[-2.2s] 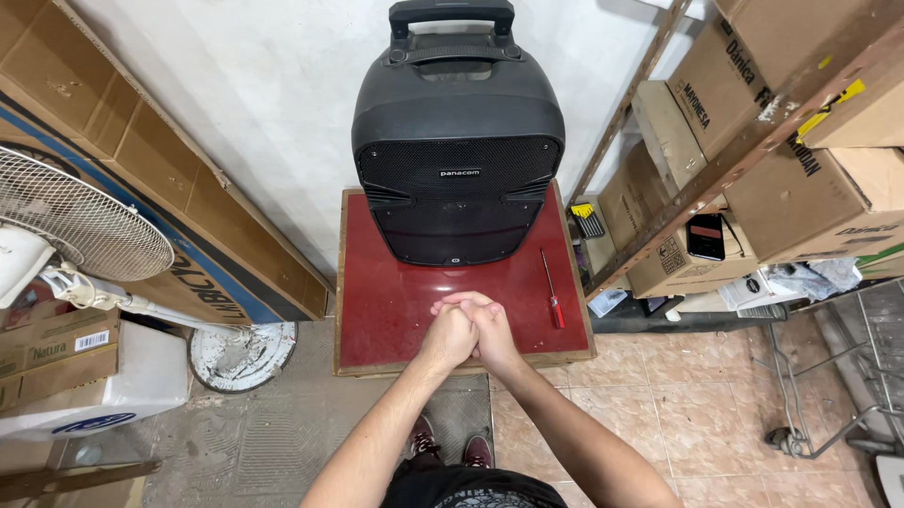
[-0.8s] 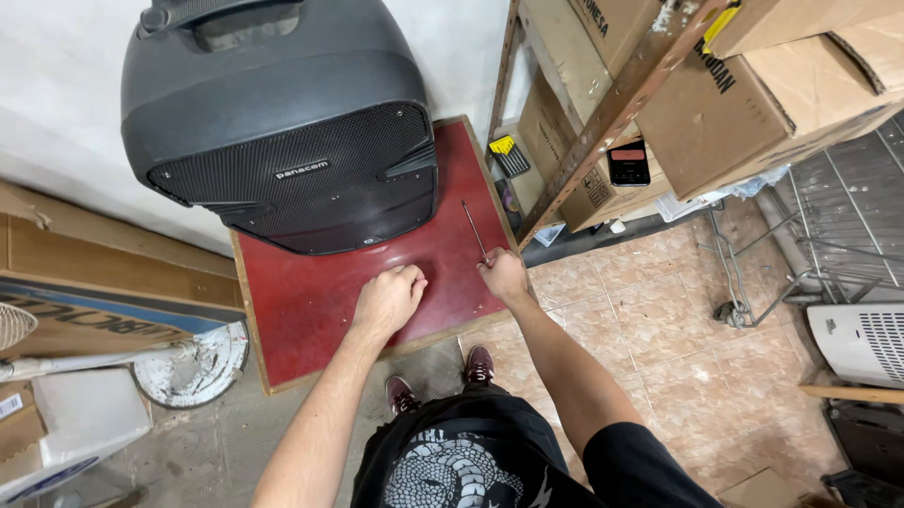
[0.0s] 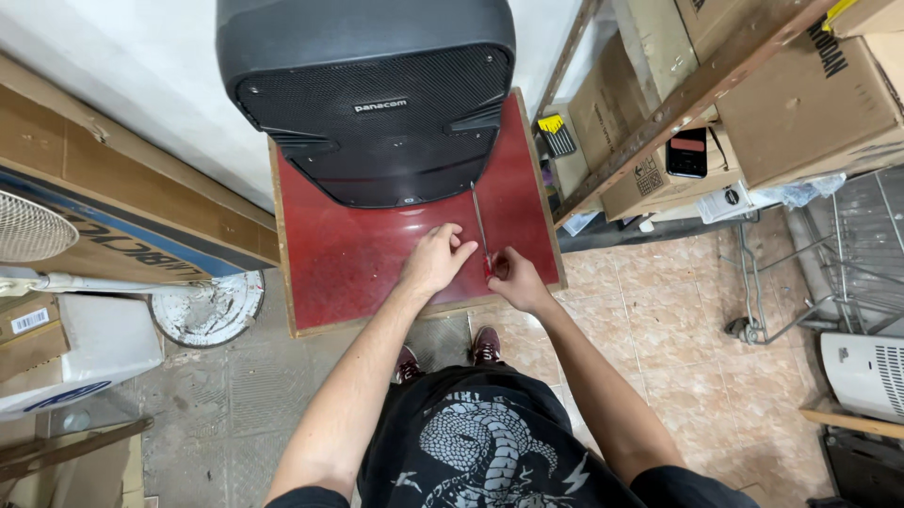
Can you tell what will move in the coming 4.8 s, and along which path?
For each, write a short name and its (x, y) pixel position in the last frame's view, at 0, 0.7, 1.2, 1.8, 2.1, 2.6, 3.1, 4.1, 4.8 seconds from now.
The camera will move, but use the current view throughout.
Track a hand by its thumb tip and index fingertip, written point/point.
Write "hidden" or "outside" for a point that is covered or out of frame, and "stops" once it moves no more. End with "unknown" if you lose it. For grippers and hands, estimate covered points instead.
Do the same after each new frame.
black portable speaker: (373, 78) (373, 78) (363, 46) (346, 50) (335, 64) (341, 63) (342, 62) (370, 60) (375, 74)
red-handled screwdriver: (484, 241) (429, 184) (537, 65) (508, 114) (522, 145) (529, 63) (512, 18) (536, 42) (503, 184)
left hand: (471, 245)/(461, 233) (439, 194)/(437, 190) (358, 106)/(307, 47) (356, 95)/(286, 34) (306, 83)/(240, 33) (454, 145)/(370, 79) (438, 140)/(370, 88) (401, 160)/(305, 95) (284, 141)/(235, 118)
right hand: (489, 281)/(493, 265) (425, 211)/(424, 197) (522, 74)/(516, 43) (495, 123)/(493, 75) (491, 155)/(473, 135) (505, 84)/(492, 53) (486, 46)/outside (507, 56)/(502, 18) (485, 188)/(469, 176)

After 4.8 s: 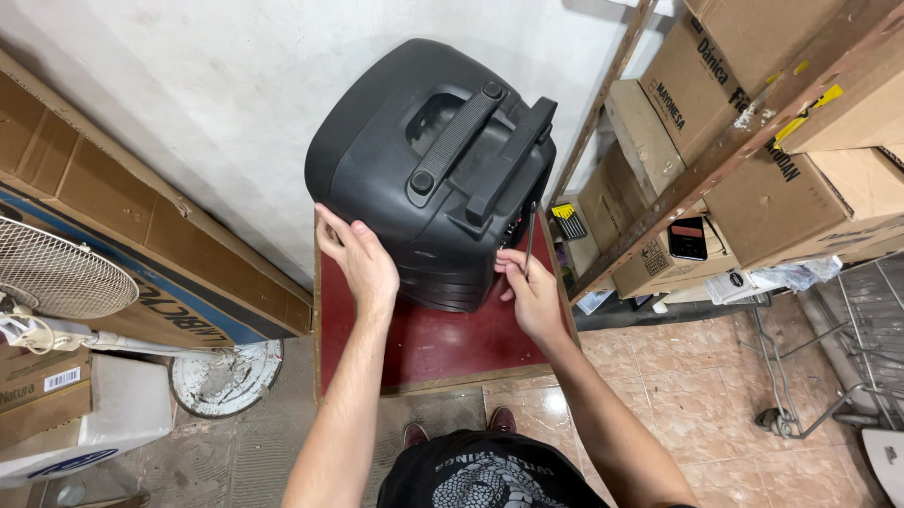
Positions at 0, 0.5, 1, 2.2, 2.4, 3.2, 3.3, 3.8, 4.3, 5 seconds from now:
black portable speaker: (427, 175) (430, 164) (427, 157) (422, 142) stops
red-handled screwdriver: (527, 261) (468, 276) (525, 225) (507, 217) (510, 213) (494, 257) (496, 270) (507, 264) (507, 262) (507, 255)
left hand: (354, 222)/(317, 204) (385, 197)/(321, 164) (345, 165)/(326, 164) (336, 145)/(321, 137) (339, 146)/(323, 139) (448, 214)/(450, 203) (468, 216)/(470, 206) (489, 196)/(492, 192) stops
right hand: (511, 264)/(497, 254) (454, 279)/(435, 274) (500, 247)/(516, 215) (491, 230)/(501, 199) (494, 219)/(502, 194) (485, 273)/(480, 269) (485, 280)/(480, 278) (522, 293)/(501, 293) (522, 280)/(492, 282) (517, 278)/(500, 276)

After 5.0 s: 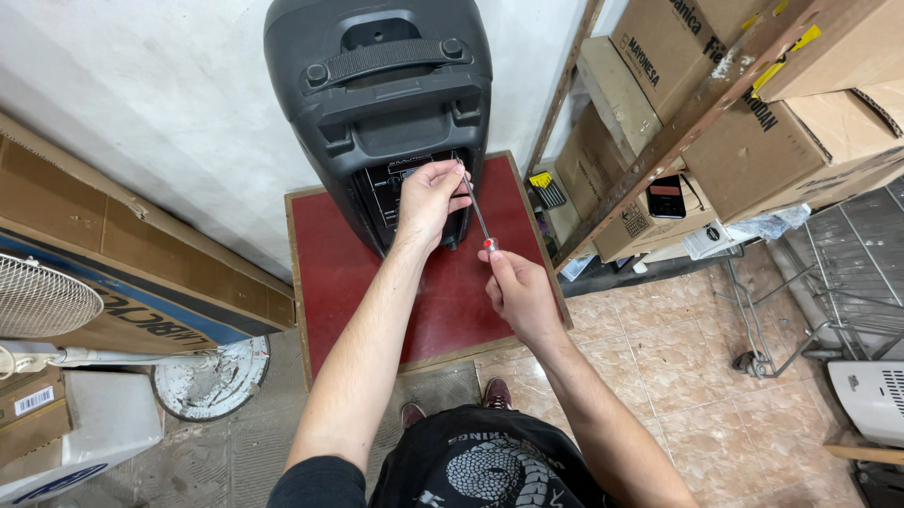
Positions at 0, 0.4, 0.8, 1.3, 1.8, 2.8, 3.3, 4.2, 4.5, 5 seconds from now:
right hand: (497, 254)/(480, 254) (487, 257)/(493, 239) (513, 253)/(479, 260) (495, 258)/(475, 256) (516, 239)/(473, 255) (506, 264)/(474, 256) (503, 253)/(470, 254) (503, 264)/(473, 252) (493, 267)/(477, 247) (491, 271)/(476, 266)

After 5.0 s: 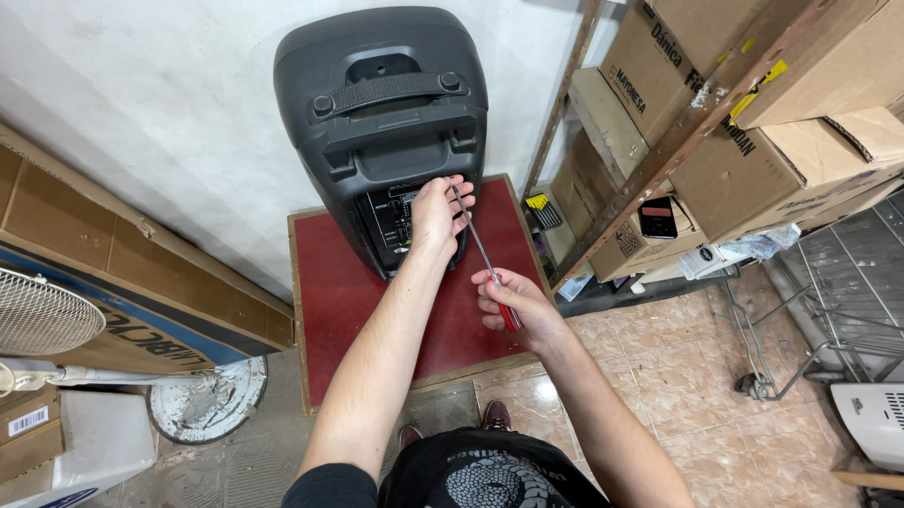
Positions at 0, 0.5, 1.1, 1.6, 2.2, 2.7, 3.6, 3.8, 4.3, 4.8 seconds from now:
left hand: (449, 179)/(460, 178) (457, 193)/(456, 181) (455, 190)/(453, 179) (464, 192)/(460, 188) (453, 180)/(454, 175) (445, 187)/(454, 180) (453, 214)/(456, 208) stops
right hand: (487, 283)/(473, 279) (485, 271)/(470, 270) (502, 267)/(465, 261) (497, 266)/(474, 259) (494, 278)/(475, 266) (487, 298)/(478, 294) (479, 285)/(467, 287) (477, 281)/(462, 282) (480, 273)/(452, 282) (473, 269)/(456, 292)

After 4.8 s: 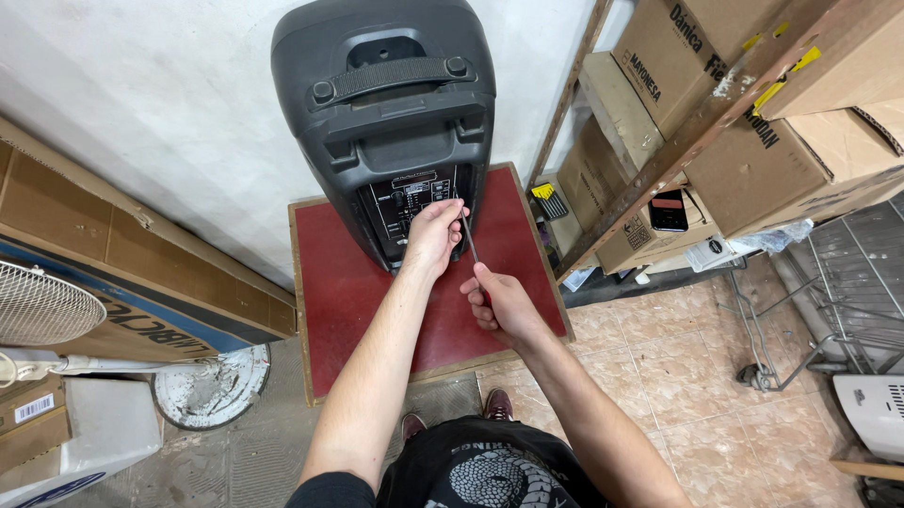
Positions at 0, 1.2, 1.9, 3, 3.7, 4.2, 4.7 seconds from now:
right hand: (478, 263)/(462, 287) (498, 276)/(468, 287) (499, 278)/(470, 284) (499, 277)/(469, 285) (489, 275)/(472, 286) stops

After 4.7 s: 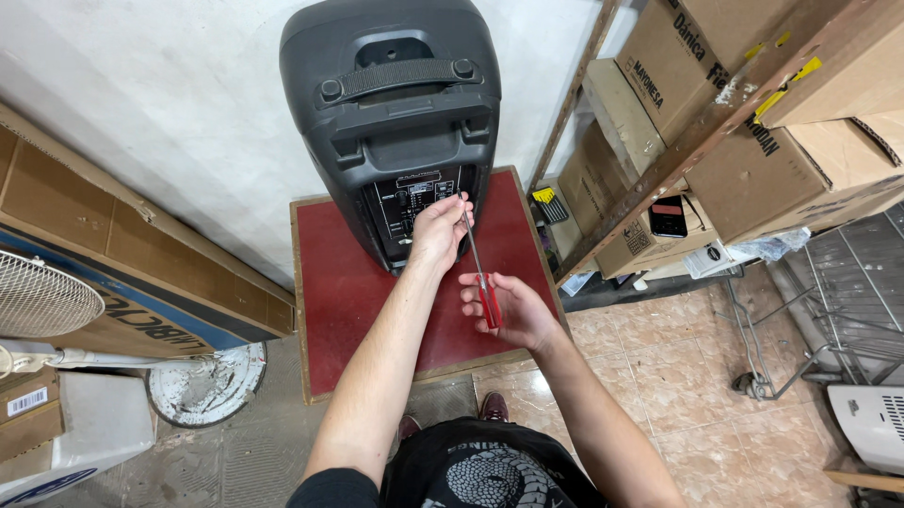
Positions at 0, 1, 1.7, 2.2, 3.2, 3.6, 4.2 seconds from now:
left hand: (463, 199)/(464, 191) (467, 203)/(469, 204) (471, 202)/(466, 206) (468, 203)/(472, 201) stops
right hand: (491, 273)/(460, 279) (500, 295)/(477, 278) (492, 284)/(475, 292) (485, 282)/(477, 290) (493, 282)/(474, 281) (507, 282)/(479, 280) (503, 285)/(484, 278)

